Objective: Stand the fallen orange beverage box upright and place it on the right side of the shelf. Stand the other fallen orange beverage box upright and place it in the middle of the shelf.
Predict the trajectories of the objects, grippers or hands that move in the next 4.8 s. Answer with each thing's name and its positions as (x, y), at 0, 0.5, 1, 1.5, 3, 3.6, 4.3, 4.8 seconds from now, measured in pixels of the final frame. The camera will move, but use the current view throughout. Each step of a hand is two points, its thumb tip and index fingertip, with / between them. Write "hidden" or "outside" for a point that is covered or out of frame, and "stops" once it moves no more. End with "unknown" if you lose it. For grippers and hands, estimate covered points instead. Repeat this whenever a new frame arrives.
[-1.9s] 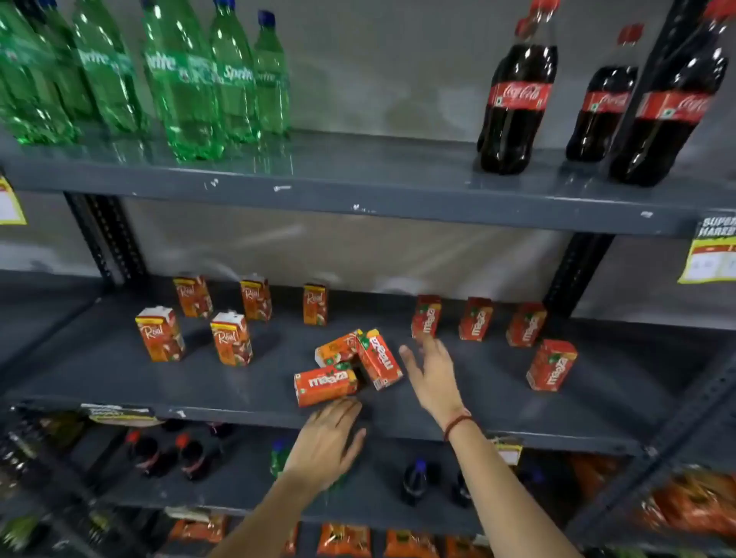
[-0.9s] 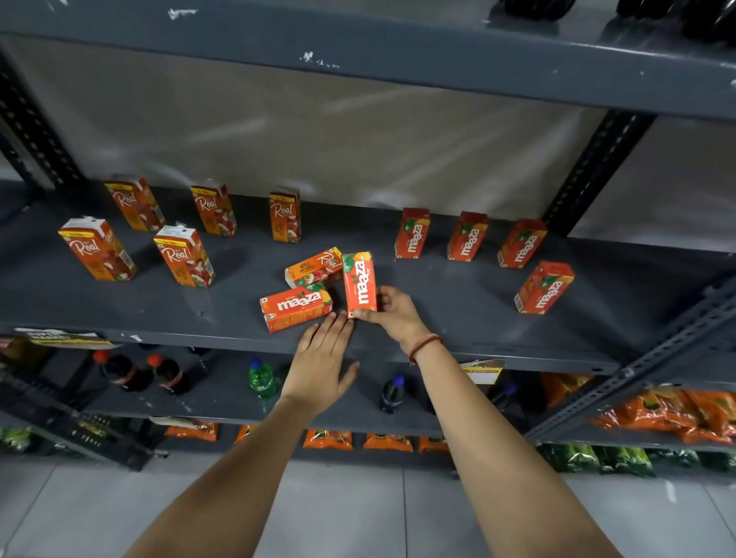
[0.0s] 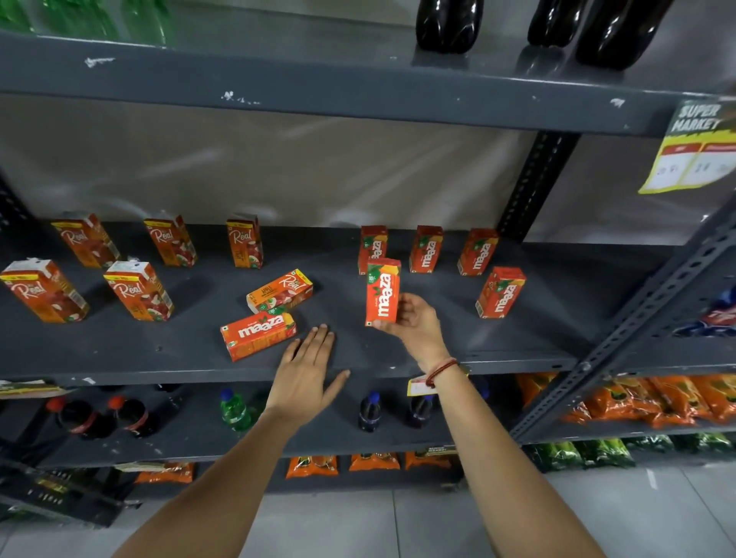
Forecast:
orange Maaza juice box: (383, 292) (438, 294) stops
orange Maaza juice box: (259, 334) (259, 334) (259, 334) (259, 334) (264, 329) (335, 315) (336, 318) (361, 290)
left hand: (345, 368)/(326, 336) (357, 369)/(338, 333) (357, 366)/(337, 334) (352, 368)/(336, 332) (238, 396)/(221, 361) (300, 373)/(287, 342) (299, 371)/(287, 342) (300, 367)/(287, 344)
right hand: (373, 324)/(390, 301) (429, 320)/(439, 301) (412, 309)/(450, 304) (416, 316)/(442, 309) (274, 340)/(290, 303) (358, 293)/(331, 292) (357, 288)/(332, 293) (365, 260)/(361, 263)

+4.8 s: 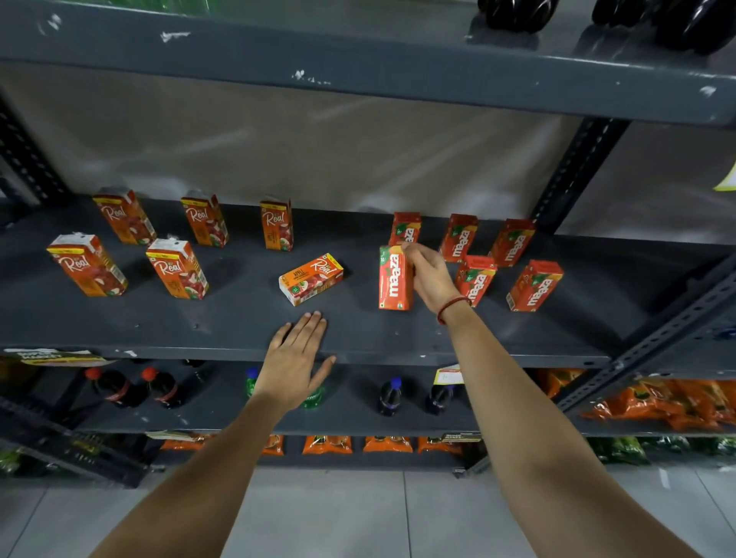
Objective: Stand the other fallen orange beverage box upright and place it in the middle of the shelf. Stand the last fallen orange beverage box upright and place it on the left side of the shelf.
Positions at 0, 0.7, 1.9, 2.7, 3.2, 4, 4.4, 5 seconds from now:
orange Maaza juice box: (396, 277) (412, 286) stops
orange Real juice box: (311, 278) (311, 278) (309, 270) (271, 284) (275, 276) (265, 272) stops
left hand: (333, 350)/(318, 327) (334, 350)/(318, 327) (272, 352)/(252, 321) (271, 351)/(251, 320) (272, 351)/(252, 318) (272, 350)/(254, 319) (272, 351)/(255, 319) (270, 342)/(256, 317)
right hand: (401, 248)/(395, 250) (421, 260)/(408, 253) (275, 273)/(327, 283) (252, 319)/(269, 307) (260, 308)/(278, 293) (258, 302)/(275, 280) (260, 303)/(276, 282) (291, 315)/(304, 287)

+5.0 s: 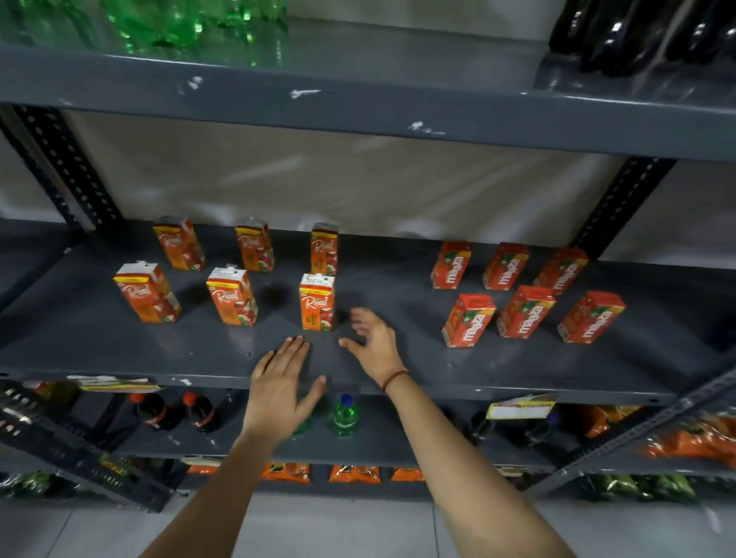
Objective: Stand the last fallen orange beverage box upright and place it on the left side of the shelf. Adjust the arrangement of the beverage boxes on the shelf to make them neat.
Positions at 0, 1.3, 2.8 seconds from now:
left hand: (324, 373)/(306, 346) (472, 328)/(444, 329) (474, 331)/(444, 327)
right hand: (341, 344)/(351, 315) (502, 329)/(525, 326) (500, 330)/(524, 327)

